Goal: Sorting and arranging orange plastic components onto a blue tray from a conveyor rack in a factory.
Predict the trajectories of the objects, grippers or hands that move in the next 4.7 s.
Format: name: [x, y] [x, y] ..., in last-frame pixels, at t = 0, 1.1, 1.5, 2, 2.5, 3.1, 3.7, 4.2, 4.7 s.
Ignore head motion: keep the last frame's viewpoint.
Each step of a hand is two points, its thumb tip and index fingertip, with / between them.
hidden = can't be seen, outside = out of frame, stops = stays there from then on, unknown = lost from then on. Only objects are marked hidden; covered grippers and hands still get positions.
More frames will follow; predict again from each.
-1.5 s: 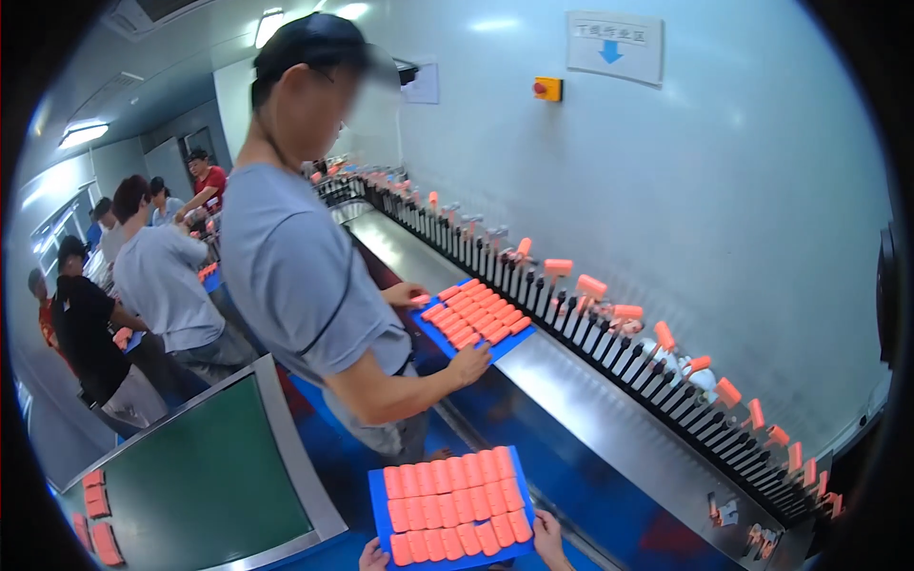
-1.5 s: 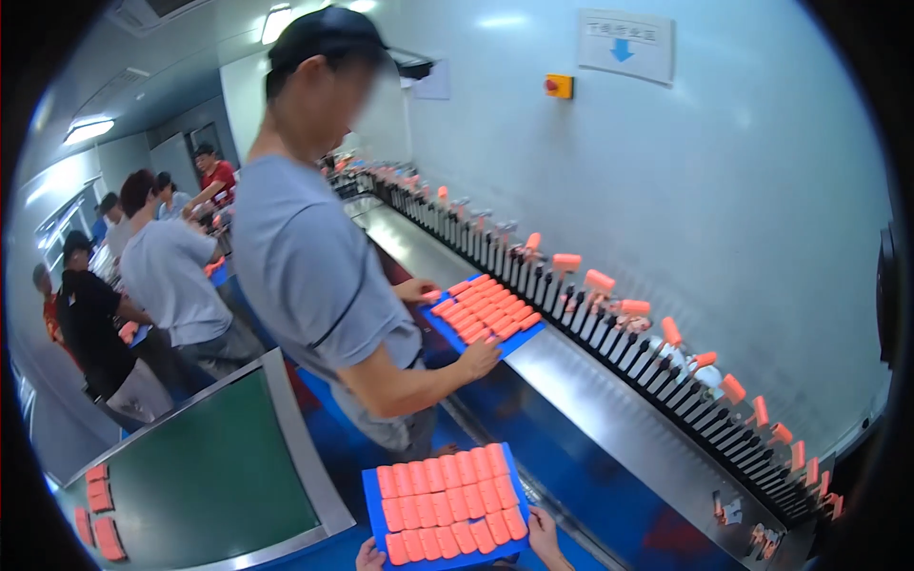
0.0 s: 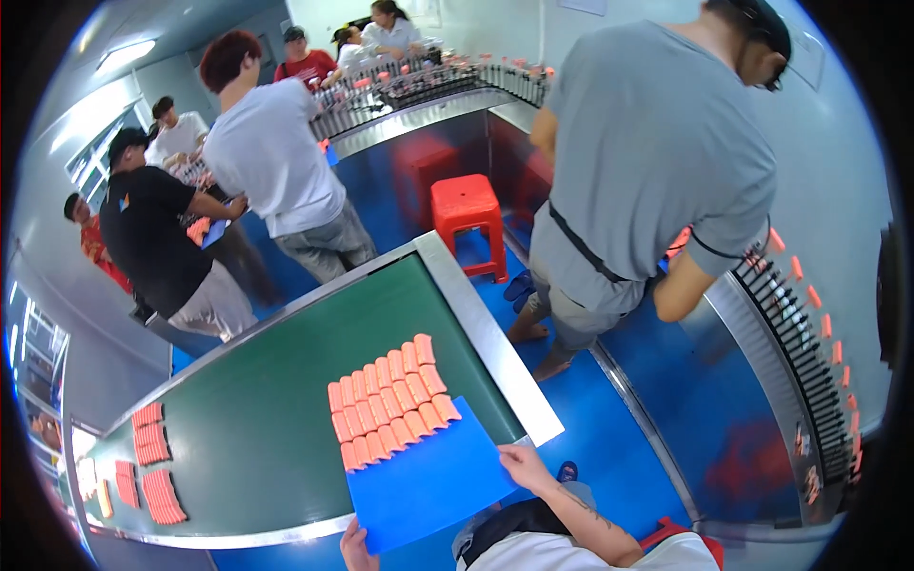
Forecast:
blue tray: [426, 475] [700, 400] [740, 394] [746, 350] stops
batch of orange plastic parts: [390, 403] [774, 390] [774, 390] hidden hidden hidden hidden hidden hidden
orange plastic shell: hidden hidden hidden hidden [828, 322] [796, 277] [760, 350] [767, 345] [766, 345]
orange plastic shell: hidden hidden hidden hidden [841, 342] [801, 299] [770, 359] stops
left hand: [361, 528]/[360, 511] [660, 410]/[655, 398] [721, 390]/[714, 373] [724, 332]/[724, 321] [766, 311]/[766, 306] [801, 281]/[802, 272] [766, 344]/[772, 345] [776, 347]/[775, 337] [778, 337]/[780, 327]
right hand: [497, 453]/[491, 446] [731, 441]/[732, 433] [757, 452]/[758, 450] [755, 395]/[759, 403] [804, 361]/[809, 360] [809, 299]/[812, 298] [777, 355]/[782, 353] [781, 354]/[784, 350] [802, 362]/[805, 357]

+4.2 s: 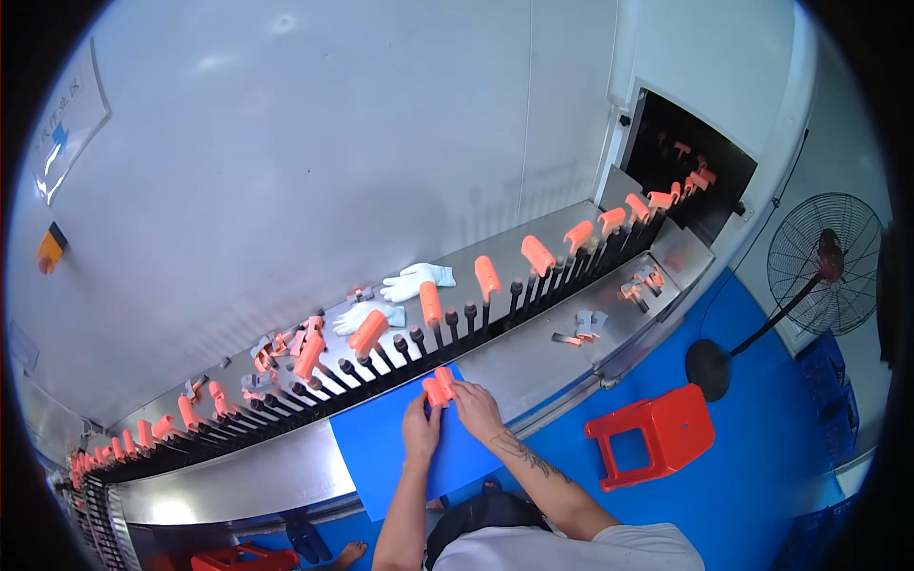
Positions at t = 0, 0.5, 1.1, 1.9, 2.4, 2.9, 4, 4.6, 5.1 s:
orange plastic shell: [537, 256] [537, 256] [343, 350] [419, 438] [410, 400] stops
orange plastic shell: [578, 236] [578, 236] [394, 321] [444, 433] [423, 392] stops
orange plastic shell: hidden hidden hidden [587, 246] [587, 246] [587, 246] [377, 458] [374, 416] [376, 415]
orange plastic shell: hidden hidden hidden [616, 230] [616, 230] [616, 230] [404, 442] [386, 407] [390, 408]
left hand: [440, 405]/[424, 393] [425, 412]/[411, 395] [353, 347]/[340, 341] [422, 461]/[409, 443] [409, 415]/[401, 399] [407, 381]/[403, 372] [383, 473]/[388, 456] [381, 435]/[369, 421] [388, 438]/[382, 426]
right hand: [456, 399]/[453, 386] [489, 374]/[484, 361] [404, 328]/[409, 312] [450, 453]/[444, 440] [431, 416]/[425, 402] [475, 312]/[481, 306] [418, 456]/[414, 440] [395, 427]/[390, 415] [469, 379]/[469, 369]

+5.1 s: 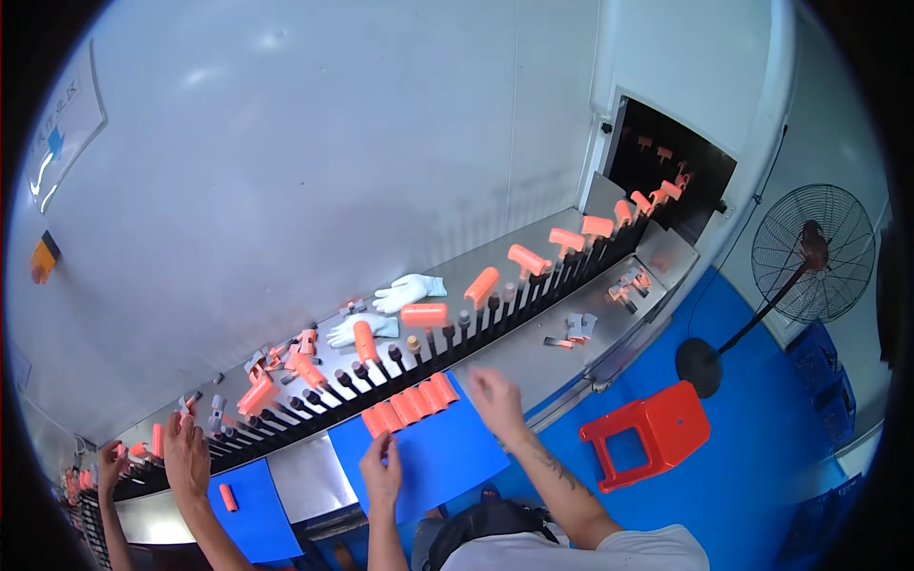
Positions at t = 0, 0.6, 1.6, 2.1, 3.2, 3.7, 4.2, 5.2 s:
orange plastic shell: [481, 285] [354, 358] [343, 446] [359, 428] stops
orange plastic shell: [528, 260] [404, 332] [358, 437] [372, 422] stops
orange plastic shell: hidden hidden hidden [515, 275] [515, 275] [372, 332] [450, 417] [476, 413]
orange plastic shell: hidden hidden hidden hidden [593, 263] [593, 263] [593, 263] [473, 335]
left hand: [391, 442]/[385, 430] [336, 352]/[327, 359] [350, 456]/[335, 443] [351, 450]/[338, 436] [436, 339]/[434, 318] [368, 338]/[358, 339] [459, 422]/[443, 424] [369, 342]/[358, 341]
right hand: [471, 381]/[470, 372] [397, 328]/[403, 323] [373, 455]/[367, 446] [414, 449]/[415, 429] outside outside [706, 570]/outside outside

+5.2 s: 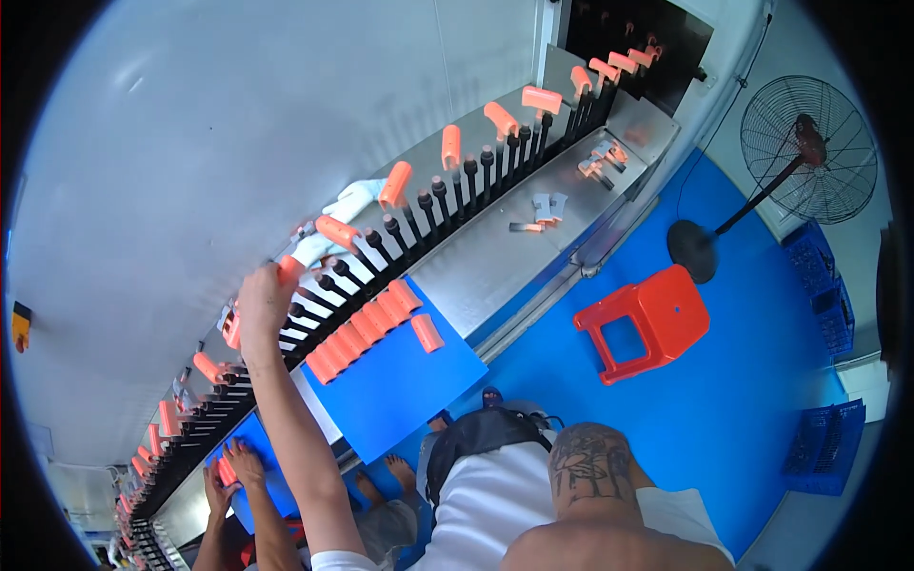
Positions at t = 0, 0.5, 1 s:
orange plastic shell: [288, 271] [396, 362] [408, 344]
left hand: [293, 282]/[283, 284] [403, 362]/[387, 366] [432, 370]/[396, 349]

